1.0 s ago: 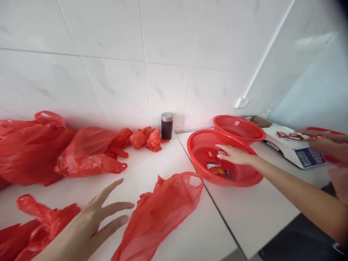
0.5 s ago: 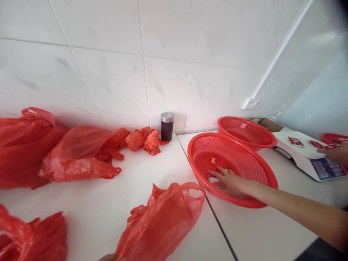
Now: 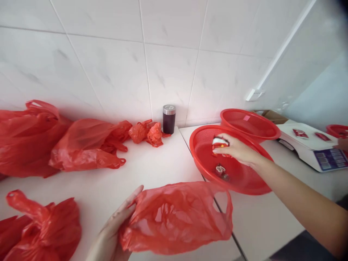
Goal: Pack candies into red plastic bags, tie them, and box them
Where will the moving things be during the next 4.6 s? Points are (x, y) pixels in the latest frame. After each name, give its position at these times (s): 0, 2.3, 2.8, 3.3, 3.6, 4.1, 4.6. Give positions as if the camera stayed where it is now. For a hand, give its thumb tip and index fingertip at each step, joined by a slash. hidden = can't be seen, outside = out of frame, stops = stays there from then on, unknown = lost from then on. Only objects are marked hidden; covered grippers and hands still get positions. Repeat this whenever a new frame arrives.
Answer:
red plastic bag: (177, 219) (138, 213) (140, 196) (141, 179) (110, 173) (101, 215) (115, 195)
handful of assorted wrapped candies: (221, 146) (165, 197) hidden hidden hidden hidden hidden
right hand: (213, 152)/(211, 141) (172, 190)/(166, 171) unknown

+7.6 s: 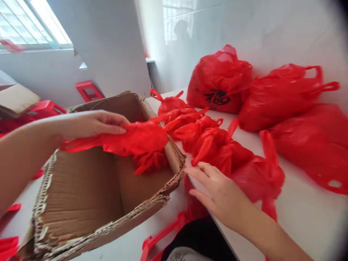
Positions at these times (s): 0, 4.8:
left hand: (128, 131)/(132, 131) (166, 116)/(164, 120)
right hand: (198, 189)/(189, 173) (180, 182)/(176, 167)

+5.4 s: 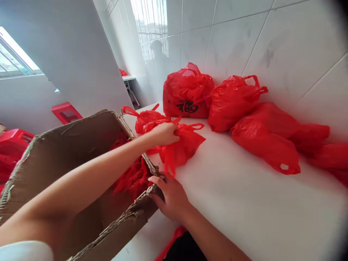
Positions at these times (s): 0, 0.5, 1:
bunch of tied red candy bags: (179, 145) (95, 189) (104, 213)
left hand: (176, 138)/(175, 138) (98, 181)/(99, 176) unknown

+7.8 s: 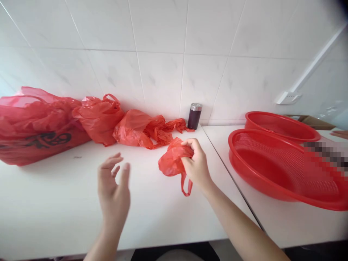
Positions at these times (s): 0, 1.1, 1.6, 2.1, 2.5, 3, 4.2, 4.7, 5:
red plastic bag: (175, 160) (142, 185) (153, 186) (166, 186) (177, 186) (169, 179) (166, 156) (169, 164) (170, 168)
handful of red wrapped candies: (181, 158) (181, 158) (166, 162) (187, 156) (174, 168) (171, 170) hidden hidden hidden
left hand: (132, 165)/(125, 157) (110, 186)/(115, 185) unknown
right hand: (183, 157)/(181, 148) (175, 177)/(173, 172) (159, 170)/(163, 156) (183, 154)/(182, 150) (174, 167)/(170, 158) (191, 167)/(185, 152) (209, 120)/(206, 113) (156, 100)/(155, 95) (175, 127)/(174, 123)

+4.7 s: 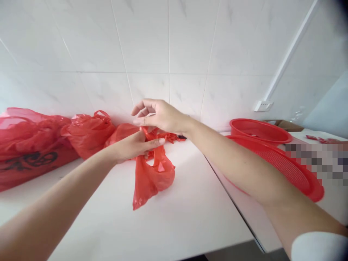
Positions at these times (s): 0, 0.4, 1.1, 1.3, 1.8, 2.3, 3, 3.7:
red plastic bag: (152, 176) (155, 179) (153, 188) (149, 191) (149, 198) (151, 195) (152, 194) (146, 209)
left hand: (164, 139)/(163, 135) (152, 133)/(156, 144) (147, 156)/(154, 152) (130, 173)/(135, 179) (126, 180)/(126, 166) (149, 186)/(141, 189) (141, 188)/(137, 194) (116, 206)/(112, 224)
right hand: (140, 120)/(139, 115) (160, 140)/(159, 138) (154, 154)/(155, 160) (165, 158)/(169, 166) (174, 163)/(173, 159) (166, 182)/(158, 178) (171, 181)/(162, 180) (174, 179)/(177, 182)

